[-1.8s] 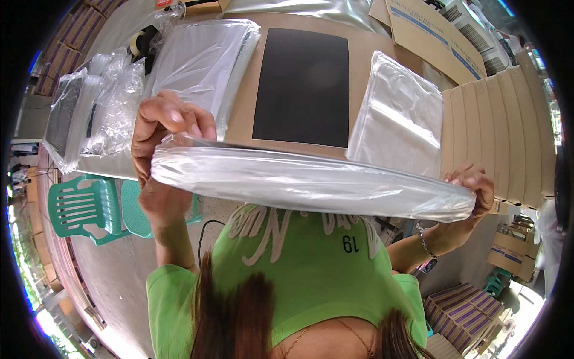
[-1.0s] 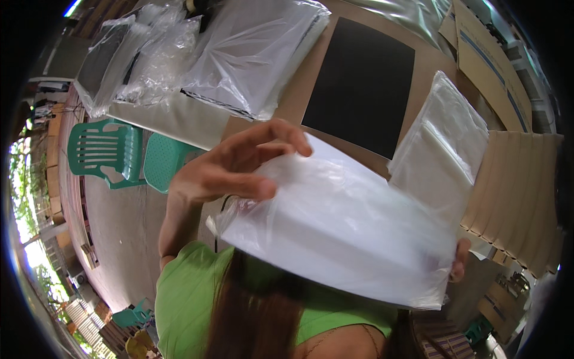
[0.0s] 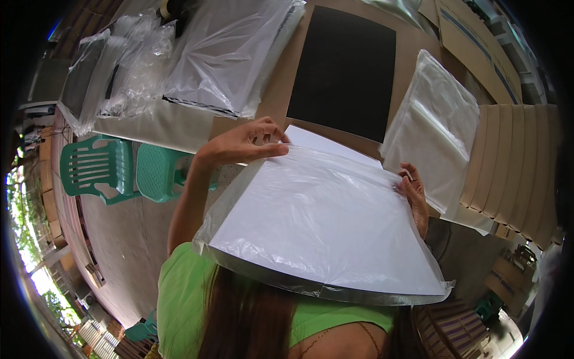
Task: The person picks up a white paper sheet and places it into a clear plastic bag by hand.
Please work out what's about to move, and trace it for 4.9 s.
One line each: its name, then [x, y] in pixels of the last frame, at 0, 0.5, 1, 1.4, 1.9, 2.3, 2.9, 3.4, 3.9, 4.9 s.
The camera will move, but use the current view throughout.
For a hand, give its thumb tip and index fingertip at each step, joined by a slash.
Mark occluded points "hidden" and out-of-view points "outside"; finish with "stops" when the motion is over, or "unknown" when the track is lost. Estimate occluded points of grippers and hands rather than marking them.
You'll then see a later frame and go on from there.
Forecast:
white and black paper sheet: [323, 215] [325, 208] [323, 209] [322, 211] [323, 210] [323, 208] [372, 75] [213, 48] [224, 47] [243, 40]
clear plastic bag: [323, 223] [322, 215] [317, 215] [317, 216] [318, 215] [318, 211] [364, 72] [220, 47] [228, 49] [231, 46]
left hand: [284, 153]/[286, 137] [283, 122]/[280, 125] [283, 120]/[280, 118] [275, 114]/[273, 111] [283, 125]/[286, 118] [284, 122]/[290, 117] [269, 107]/[278, 102] [170, 63]/[168, 57] [181, 65]/[177, 56] [298, 83]/[303, 70]
right hand: [405, 177]/[404, 165] [392, 168]/[388, 158] [383, 160]/[385, 153] [387, 162]/[391, 152] [385, 160]/[384, 153] [380, 163]/[381, 155] [370, 159]/[371, 154] [376, 170]/[373, 157] [375, 159]/[374, 155] [407, 140]/[417, 137]

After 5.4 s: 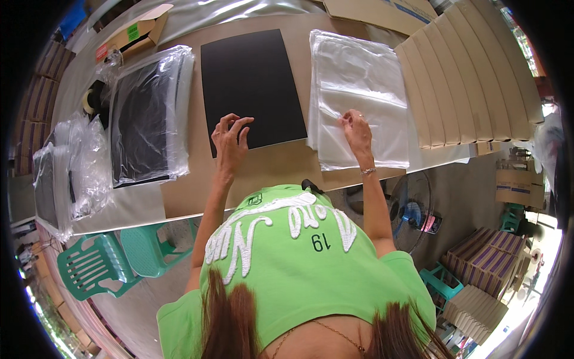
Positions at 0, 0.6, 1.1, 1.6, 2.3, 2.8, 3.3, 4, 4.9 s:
clear plastic bag: hidden hidden hidden hidden [313, 105] [278, 88] [158, 124] [223, 129] [243, 133]
clear plastic bag: [361, 97] [360, 98] [358, 102] [352, 106] [342, 103] [320, 97] [414, 75] [400, 94] [400, 94]
left hand: [246, 129]/[250, 119] [299, 133]/[306, 128] [338, 104]/[322, 88] [305, 88]/[316, 96] [300, 100]/[303, 105] [261, 95]/[271, 96] [91, 159]/[97, 146] [216, 113]/[228, 115] [216, 123]/[214, 117]
right hand: [345, 116]/[349, 115] [344, 106]/[348, 108] [347, 92]/[348, 98] [360, 78]/[359, 85] [334, 76]/[339, 75] [317, 95]/[318, 98] [453, 70]/[451, 69] [241, 132]/[237, 78] [270, 101]/[272, 73]

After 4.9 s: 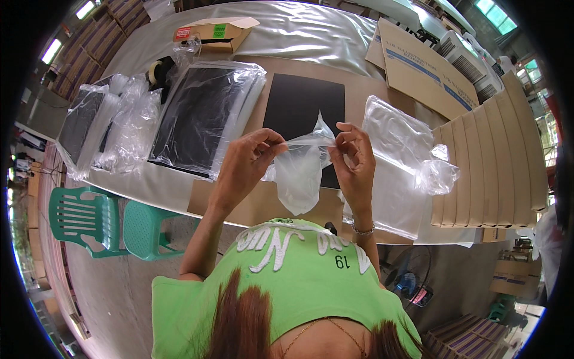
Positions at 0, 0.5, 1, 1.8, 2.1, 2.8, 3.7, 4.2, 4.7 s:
clear plastic bag: [302, 166] [316, 164] [341, 181] [320, 155] [337, 186] [348, 165] [310, 166] [295, 195] [298, 197]
left hand: [284, 149]/[283, 144] [297, 164]/[296, 160] [308, 174]/[312, 169] [264, 132]/[255, 123] [324, 192]/[324, 180] [271, 134]/[294, 132] [228, 168]/[245, 159] [243, 190]/[249, 177] [251, 200]/[257, 167]
right hand: [331, 148]/[341, 127] [327, 153]/[331, 136] [315, 176]/[313, 163] [377, 139]/[376, 136] [345, 135]/[342, 132] [366, 179]/[352, 179] [398, 176]/[375, 164] [348, 200]/[348, 195] [343, 202]/[345, 174]

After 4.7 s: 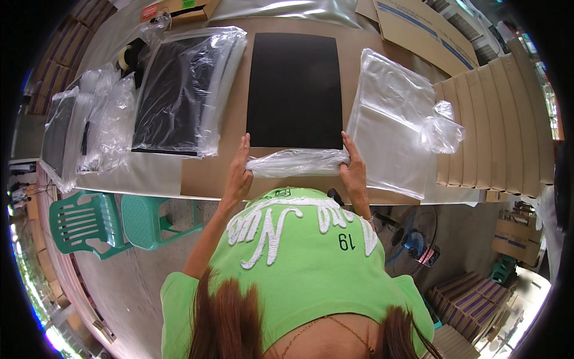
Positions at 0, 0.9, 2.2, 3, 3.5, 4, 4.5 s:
black and white paper sheet: [294, 90] [296, 92] [324, 207] [310, 237] [378, 234] [323, 252] [376, 248]
clear plastic bag: [296, 162] [294, 154] [323, 205] [311, 249] [347, 257] [367, 268] [362, 255]
left hand: [246, 171]/[247, 136] [241, 162]/[241, 134] [168, 206]/[156, 132] [244, 202]/[254, 156] [213, 259]/[241, 208] [273, 199]/[287, 167] [222, 197]/[251, 174]
right hand: [345, 163]/[345, 133] [354, 155]/[351, 133] [471, 217]/[475, 210] [410, 211]/[408, 195] [431, 270]/[397, 222] [474, 261]/[390, 187] [464, 272]/[455, 202]

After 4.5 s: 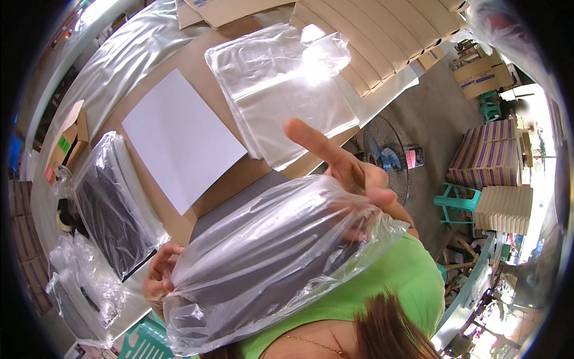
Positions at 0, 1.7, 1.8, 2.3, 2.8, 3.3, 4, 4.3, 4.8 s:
black and white paper sheet: [269, 256] [265, 251] [268, 248] [273, 247] [169, 145] [84, 209] [109, 211] [114, 212] [119, 213]
clear plastic bag: [278, 260] [268, 251] [270, 248] [276, 248] [173, 147] [87, 208] [112, 208] [117, 209] [121, 210]
left hand: [167, 284]/[179, 247] [187, 224]/[184, 214] [189, 222]/[184, 213] [195, 225]/[185, 217] [170, 229]/[175, 226] [90, 257]/[90, 251] [97, 249]/[96, 247] [102, 253]/[99, 251] [107, 254]/[102, 251]
right hand: [414, 195]/[332, 134] [272, 161]/[268, 150] [272, 159]/[267, 147] [274, 163]/[265, 154] [252, 175]/[249, 173] [259, 161]/[257, 159] [260, 156]/[258, 155] stops

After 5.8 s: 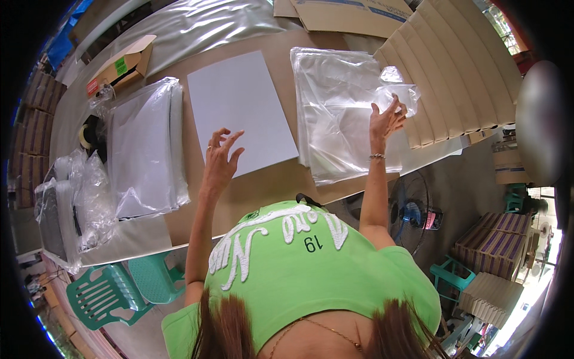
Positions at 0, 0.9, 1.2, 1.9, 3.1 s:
clear plastic bag: [393, 97] [300, 139] [307, 126] [303, 132] [307, 141]
left hand: [242, 149]/[243, 132] [274, 112]/[287, 117] [214, 114]/[246, 113] [248, 125]/[259, 128] [276, 131]/[275, 124]
right hand: [375, 106]/[387, 100] [304, 123]/[303, 112] [323, 101]/[321, 106] [327, 106]/[329, 113] [297, 127]/[295, 93]

